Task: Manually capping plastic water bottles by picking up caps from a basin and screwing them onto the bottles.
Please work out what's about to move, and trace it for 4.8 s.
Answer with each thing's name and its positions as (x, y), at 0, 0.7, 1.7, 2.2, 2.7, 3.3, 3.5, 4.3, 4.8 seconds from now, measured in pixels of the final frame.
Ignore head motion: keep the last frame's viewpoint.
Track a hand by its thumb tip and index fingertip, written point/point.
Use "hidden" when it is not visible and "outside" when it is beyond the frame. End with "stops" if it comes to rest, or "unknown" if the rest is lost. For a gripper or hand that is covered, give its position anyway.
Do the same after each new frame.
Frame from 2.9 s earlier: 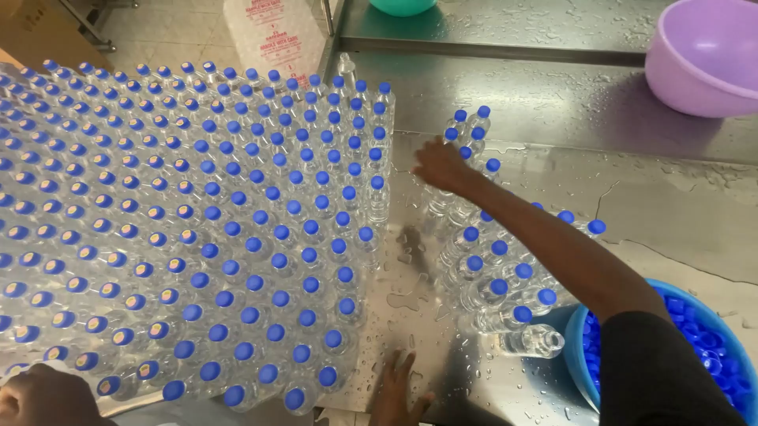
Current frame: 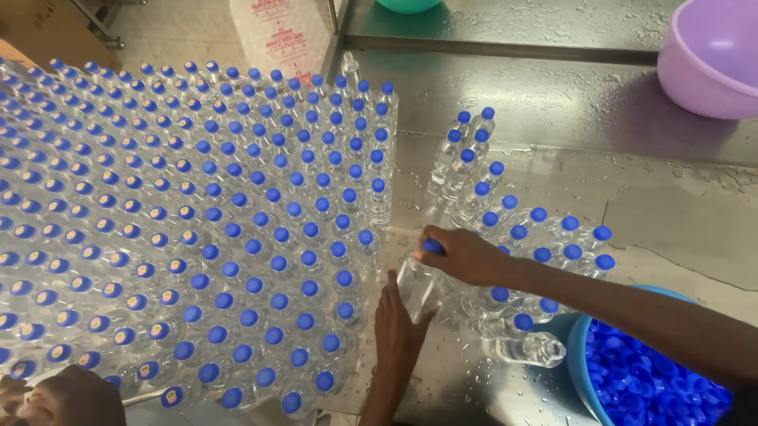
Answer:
clear water bottle with blue cap: (418, 278) (369, 220) stops
clear water bottle with blue cap: (457, 176) (457, 177) (457, 348) (469, 386) (458, 352) (372, 284) (370, 276) stops
clear water bottle with blue cap: (461, 248) (461, 248) (461, 248) (461, 248) (461, 248) (461, 248) (461, 248) (436, 327) (461, 351)
left hand: (436, 309)/(391, 270) (430, 389)/(400, 344) (472, 380)/(458, 332) outside/(481, 375) (425, 377)/(428, 339) (438, 367)/(400, 330) (436, 376)/(405, 339) (454, 347)/(423, 299) (461, 375)/(448, 328)
right hand: (415, 255)/(427, 254) (440, 156)/(443, 152) (487, 329)/(469, 307) (498, 383)/(502, 348) (495, 326)/(496, 330) (371, 278)/(373, 264) (413, 249)/(408, 232) (451, 326)/(440, 298) (488, 325)/(519, 334)

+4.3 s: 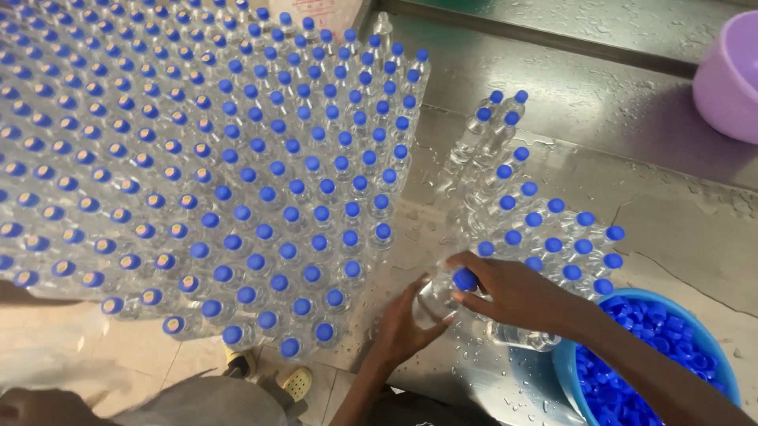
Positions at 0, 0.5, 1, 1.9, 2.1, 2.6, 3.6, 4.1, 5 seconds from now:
clear water bottle with blue cap: (439, 298) (459, 326) (471, 351) (432, 312) (392, 296) (373, 269) stops
clear water bottle with blue cap: (471, 257) (471, 257) (471, 257) (471, 257) (471, 257) (473, 256) (461, 339) (454, 387) (377, 328)
left hand: (451, 321)/(428, 271) (453, 349)/(448, 303) (466, 390)/(467, 332) (422, 336)/(413, 297) (411, 313)/(387, 296) (423, 316)/(421, 303) (459, 364)/(453, 319) (436, 421)/(459, 374) (401, 340)/(369, 318)
right hand: (456, 299)/(448, 271) (490, 305)/(519, 318) (499, 335)/(512, 326) (441, 297)/(444, 293) (391, 288)/(396, 272) (474, 249)/(483, 242) (480, 342)/(499, 337) (481, 397)/(490, 368) (373, 319)/(377, 299)

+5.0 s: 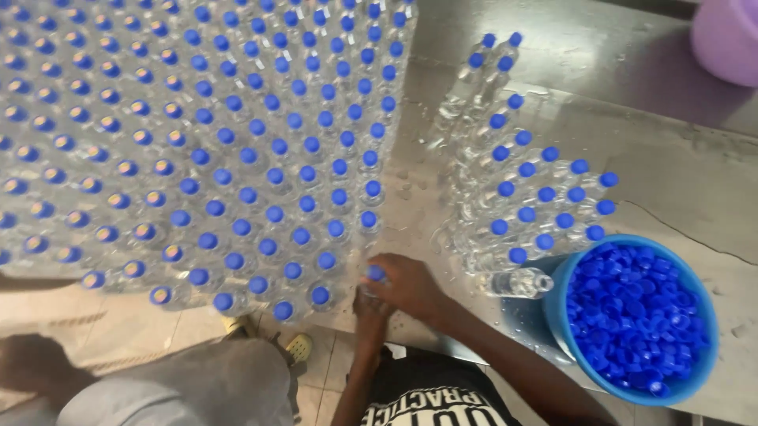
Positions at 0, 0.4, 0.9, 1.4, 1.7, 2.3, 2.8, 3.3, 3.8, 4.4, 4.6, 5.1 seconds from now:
clear water bottle with blue cap: (372, 289) (355, 261) stops
clear water bottle with blue cap: (480, 235) (470, 240) (452, 263) (419, 264) (427, 261) (453, 294) (450, 356) (449, 316) (380, 306) (347, 291) stops
clear water bottle with blue cap: (495, 259) (495, 259) (495, 259) (495, 259) (495, 259) (495, 259) (495, 259) (495, 259) (495, 259) (495, 259) (486, 264) (433, 281)
left hand: (397, 300)/(363, 282) (370, 287)/(357, 273) (455, 299)/(431, 251) (440, 289)/(420, 274) (451, 285)/(414, 268) (453, 329)/(446, 281) (416, 388)/(460, 352) (429, 343)/(441, 306) (397, 317)/(368, 292) (372, 313)/(370, 300) (413, 311)/(407, 291) (450, 315)/(421, 272)
right hand: (367, 280)/(370, 260) (458, 234)/(462, 223) (454, 262)/(462, 246) (463, 245)/(467, 219) (462, 247)/(453, 233) (470, 267)/(498, 282) (487, 371)/(483, 331) (474, 304)/(488, 317) (378, 314)/(381, 295) (490, 260)/(508, 249) (488, 263)/(502, 255) (468, 256)/(475, 237)

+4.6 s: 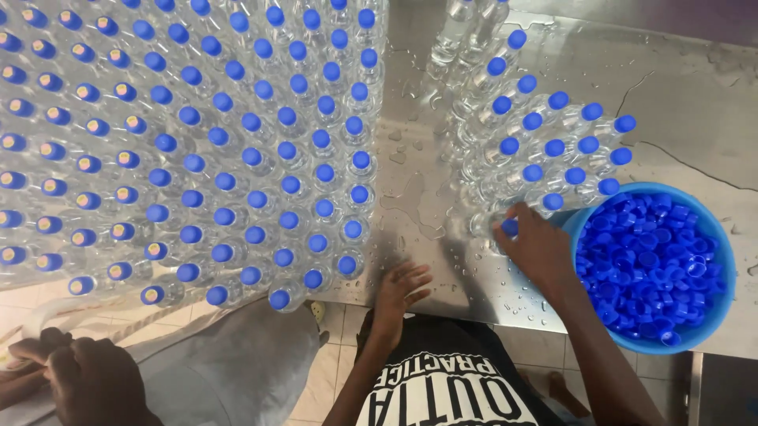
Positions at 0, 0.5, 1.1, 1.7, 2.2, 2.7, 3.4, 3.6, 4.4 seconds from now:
clear water bottle with blue cap: (491, 228) (436, 248) (421, 238) (444, 260) (461, 276) (442, 315) (434, 298) (433, 291) (332, 303)
left hand: (417, 280)/(410, 258) (455, 281)/(424, 237) (444, 271)/(412, 243) (461, 307)/(449, 258) (442, 306)/(445, 258) (420, 358)/(453, 313) (420, 329)/(418, 291) (411, 311)/(418, 279) (190, 325)/(193, 330)
right hand: (494, 226)/(508, 216) (472, 224)/(479, 202) (453, 214)/(444, 201) (465, 236)/(453, 225) (498, 252)/(480, 248) (484, 315)/(461, 277) (455, 268)/(470, 285) (446, 265)/(462, 285) (387, 199)/(379, 191)

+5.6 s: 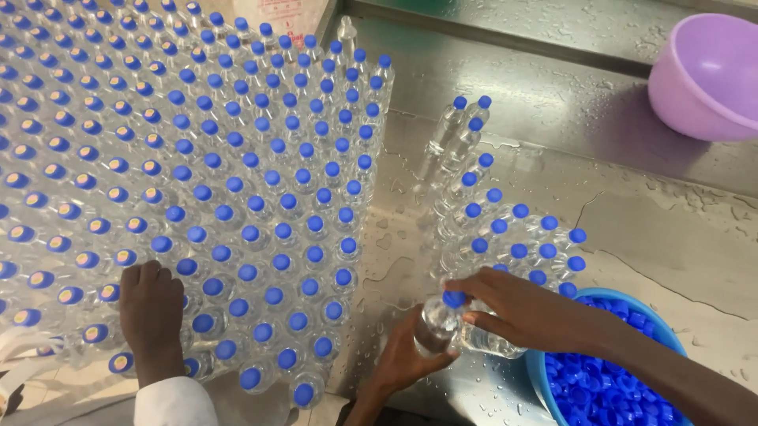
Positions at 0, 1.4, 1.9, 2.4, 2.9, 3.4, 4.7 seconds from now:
clear water bottle with blue cap: (436, 325) (411, 192) (395, 89) (402, 91) stops
clear water bottle with blue cap: (447, 128) (447, 128) (447, 128) (438, 118) (420, 191) (424, 285) (458, 329)
left hand: (460, 354)/(443, 304) (447, 268)/(395, 221) (442, 314)/(410, 279) (447, 332)/(429, 292) (447, 294)/(399, 249) (444, 315)/(420, 292) (451, 357)/(445, 308)
right hand: (464, 317)/(444, 289) (405, 176)/(413, 170) (393, 75)/(400, 72) (443, 113)/(455, 106) (436, 201)/(431, 186) (463, 252)/(453, 240) (472, 286)/(509, 301)

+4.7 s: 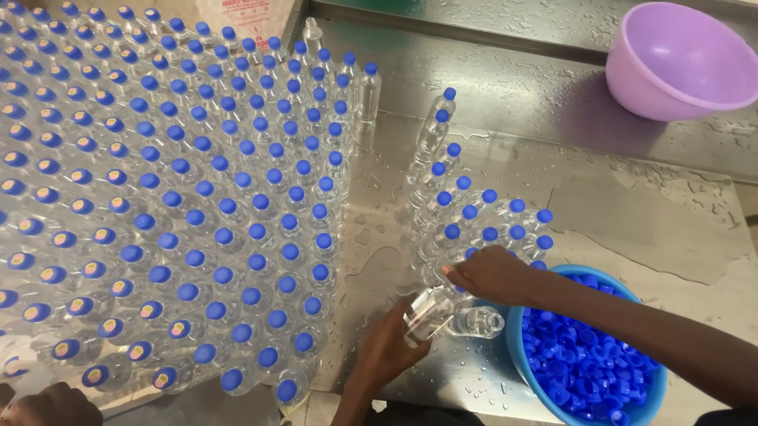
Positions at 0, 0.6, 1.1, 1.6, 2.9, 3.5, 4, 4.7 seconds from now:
clear water bottle with blue cap: (430, 312) (422, 329) (437, 366) (401, 267) (363, 114) stops
clear water bottle with blue cap: (431, 140) (431, 140) (431, 140) (431, 140) (409, 157) (410, 298) (431, 321) (434, 356)
left hand: (430, 343)/(421, 296) (428, 367)/(425, 314) (229, 362)/(227, 371) (404, 309)/(381, 265) (413, 329)/(392, 286) (424, 322)/(407, 276) (421, 353)/(420, 298) (423, 399)/(446, 344)
right hand: (446, 273)/(482, 284) (457, 307)/(451, 294) (459, 362)/(458, 327) (403, 233)/(422, 251) (408, 146)/(417, 141) (429, 291)/(417, 272) (456, 290)/(485, 307) (455, 343)/(460, 313)

